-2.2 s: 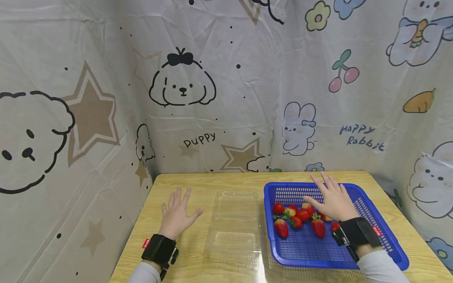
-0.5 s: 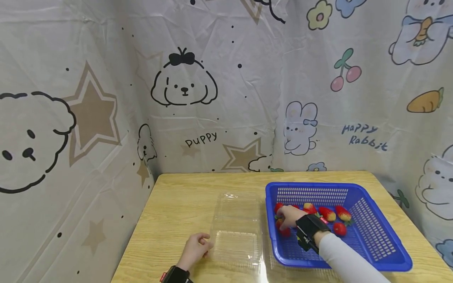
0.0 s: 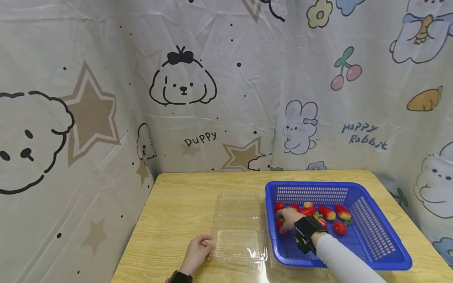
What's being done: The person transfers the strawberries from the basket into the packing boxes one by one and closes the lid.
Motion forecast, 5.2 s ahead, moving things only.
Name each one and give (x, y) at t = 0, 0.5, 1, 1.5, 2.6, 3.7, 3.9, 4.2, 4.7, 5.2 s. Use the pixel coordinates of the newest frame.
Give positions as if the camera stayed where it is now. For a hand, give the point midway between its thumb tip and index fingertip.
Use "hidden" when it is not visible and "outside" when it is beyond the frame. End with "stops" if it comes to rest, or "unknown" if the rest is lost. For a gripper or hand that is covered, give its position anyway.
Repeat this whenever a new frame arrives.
long red strawberry with a pale shoulder: (282, 226) (282, 226) (289, 214) (280, 191) (224, 237) (227, 240) (228, 239) (228, 236) (233, 234) (233, 234)
right hand: (273, 224) (273, 224) (279, 213) (269, 192) (220, 235) (223, 240) (222, 239) (222, 234) (236, 189) (269, 168)

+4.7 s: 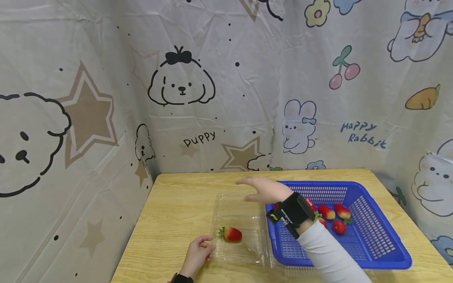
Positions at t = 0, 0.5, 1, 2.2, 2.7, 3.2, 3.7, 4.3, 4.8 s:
small round red strawberry: (277, 207) (277, 207) (277, 207) (278, 209) (278, 207) (281, 194) (259, 185) (228, 209) (222, 225)
right hand: (235, 189) (268, 167) (273, 190) (269, 208) (269, 207) (270, 196) (248, 184) (220, 208) (214, 223)

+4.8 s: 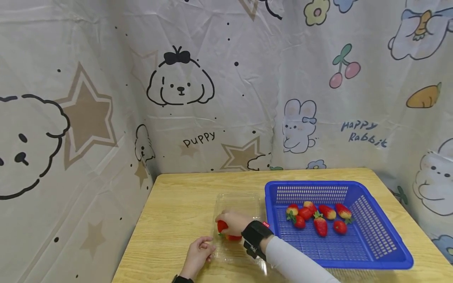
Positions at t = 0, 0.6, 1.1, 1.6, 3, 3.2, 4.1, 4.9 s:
small round red strawberry: (222, 226) (221, 235) (223, 239) (224, 242) (222, 246) stops
red and yellow leafy strawberry: (292, 210) (292, 210) (292, 210) (292, 210) (292, 210) (292, 210) (287, 207) (289, 195)
right hand: (215, 224) (216, 233) (219, 237) (218, 235) (281, 193) (283, 202) (278, 210) (279, 199)

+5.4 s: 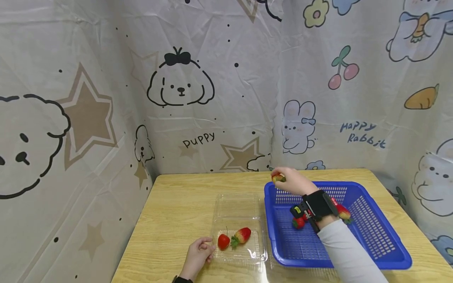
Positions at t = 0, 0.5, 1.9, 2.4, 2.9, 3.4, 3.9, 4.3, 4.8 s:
red and yellow leafy strawberry: (278, 178) (248, 188) (229, 233) (229, 235) stops
right hand: (267, 178) (238, 191) (223, 234) (225, 236) (222, 233) (230, 201) (263, 173) (283, 191) (289, 210)

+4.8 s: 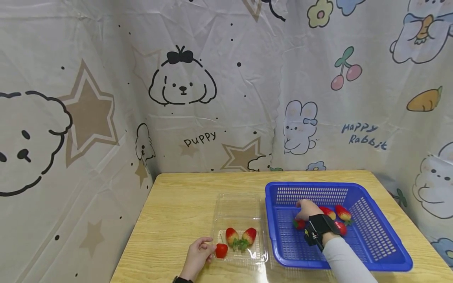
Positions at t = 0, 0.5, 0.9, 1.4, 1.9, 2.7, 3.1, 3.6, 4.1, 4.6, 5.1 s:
plump red strawberry: (303, 214) (301, 214) (300, 215) (301, 211) (292, 192) (239, 201) (226, 221) (223, 232) (225, 237) stops
right hand: (289, 210) (291, 215) (292, 220) (293, 215) (280, 194) (229, 200) (218, 220) (217, 233) (220, 238) (219, 230) (238, 192)

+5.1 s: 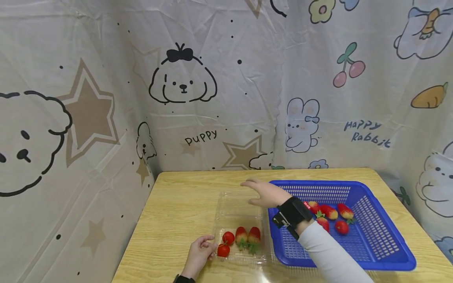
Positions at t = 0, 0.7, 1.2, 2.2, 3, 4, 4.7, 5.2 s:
small red strawberry with dark green leaves: (307, 233) (307, 233) (305, 232) (303, 217) (262, 186) (229, 229) (231, 233) (232, 233)
right hand: (239, 191) (284, 207) (296, 231) (295, 218) (251, 186) (224, 229) (226, 233) (231, 221)

